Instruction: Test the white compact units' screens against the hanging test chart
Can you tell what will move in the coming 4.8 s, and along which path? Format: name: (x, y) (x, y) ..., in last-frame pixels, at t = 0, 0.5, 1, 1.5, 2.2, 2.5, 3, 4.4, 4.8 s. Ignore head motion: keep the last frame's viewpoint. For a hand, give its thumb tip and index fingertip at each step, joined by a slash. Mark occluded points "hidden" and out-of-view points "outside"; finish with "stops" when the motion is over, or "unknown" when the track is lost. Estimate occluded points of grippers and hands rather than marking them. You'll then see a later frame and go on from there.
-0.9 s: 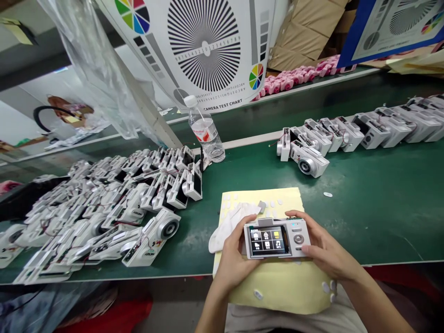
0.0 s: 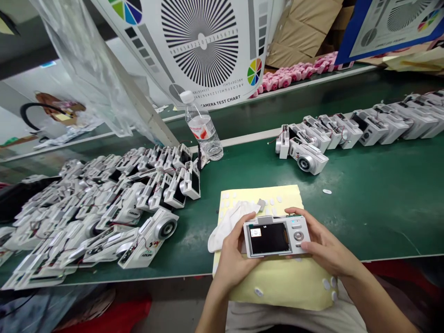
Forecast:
white compact camera: (276, 237) (275, 237) (278, 237) (276, 236) (277, 237) (278, 237) (280, 239) (278, 238) (279, 274)
left hand: (269, 251)/(255, 215) (268, 253)/(254, 215) (267, 252)/(255, 216) (267, 252)/(253, 215) (267, 252)/(254, 215) (267, 253)/(254, 215) (269, 254)/(257, 217) (266, 253)/(255, 217) (263, 311)/(258, 231)
right hand: (297, 243)/(286, 212) (298, 242)/(286, 211) (295, 233)/(286, 212) (297, 241)/(287, 211) (295, 235)/(287, 212) (295, 232)/(288, 213) (294, 234)/(290, 214) (294, 241)/(287, 211) (309, 285)/(286, 244)

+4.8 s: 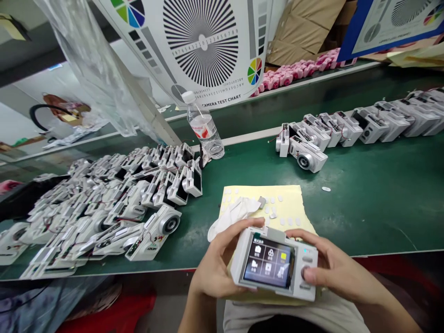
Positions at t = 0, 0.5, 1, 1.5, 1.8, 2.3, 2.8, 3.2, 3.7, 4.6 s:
white compact camera: (275, 265) (278, 267) (277, 276) (277, 272) (270, 258) (273, 271) (273, 265) (265, 269) (271, 235) (270, 233)
left hand: (259, 297)/(255, 225) outside/(281, 250) outside/(295, 279) (309, 326)/(288, 279) (299, 309)/(282, 258) (301, 325)/(284, 270) (290, 305)/(278, 264) (274, 325)/(257, 237) (264, 248)/(248, 215) (263, 249)/(246, 214)
right hand: (304, 275)/(283, 238) (274, 300)/(268, 269) (274, 320)/(272, 288) (272, 319)/(282, 292) (270, 292)/(266, 272) (277, 299)/(264, 264) (276, 295)/(274, 257) (279, 284)/(267, 255) (285, 240)/(282, 212) (292, 242)/(283, 212)

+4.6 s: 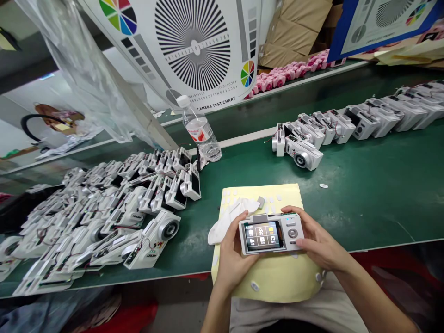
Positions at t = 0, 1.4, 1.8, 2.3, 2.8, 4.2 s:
right hand: (293, 240)/(283, 211) (289, 238)/(281, 207) (287, 233)/(282, 208) (287, 231)/(281, 209) (292, 241)/(283, 209) (287, 227)/(282, 204)

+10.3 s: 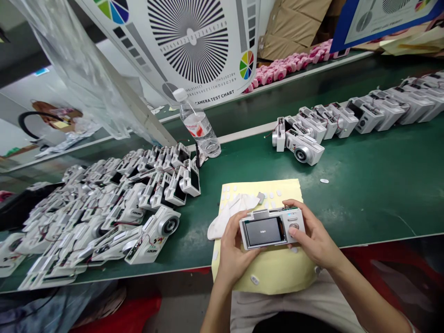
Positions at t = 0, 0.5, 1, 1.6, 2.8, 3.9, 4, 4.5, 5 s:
white compact camera: (273, 228) (271, 228) (273, 228) (272, 228) (273, 228) (295, 187) (299, 183) (301, 172) (319, 161)
white cloth: (228, 216) (228, 216) (228, 216) (228, 216) (228, 216) (227, 187) (227, 183) (229, 184) (210, 189)
left hand: (265, 244)/(248, 214) (263, 242)/(246, 213) (264, 244)/(247, 214) (263, 244)/(247, 214) (265, 245)/(248, 214) (258, 193)/(253, 177) (254, 187)/(254, 174) (233, 184)/(234, 179) (220, 177)/(215, 174)
right hand: (286, 226)/(283, 204) (288, 227)/(284, 202) (287, 226)/(284, 205) (287, 236)/(283, 203) (287, 227)/(284, 204) (309, 191)/(309, 172) (313, 182)/(314, 170) (313, 175)/(314, 165) (330, 167)/(335, 160)

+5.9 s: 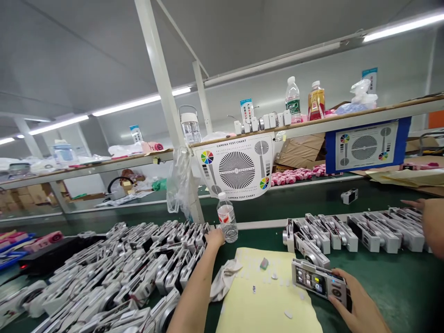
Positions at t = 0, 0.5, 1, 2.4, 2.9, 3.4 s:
yellow sticker sheet: (268, 298) (268, 298) (268, 298) (268, 298) (268, 298) (279, 303)
black pen: (212, 227) (206, 220) outside outside outside outside
left hand: (224, 235)/(220, 231) (210, 227)/(210, 223) outside outside outside outside
right hand: (333, 289)/(331, 272) (335, 293)/(341, 270) outside unknown

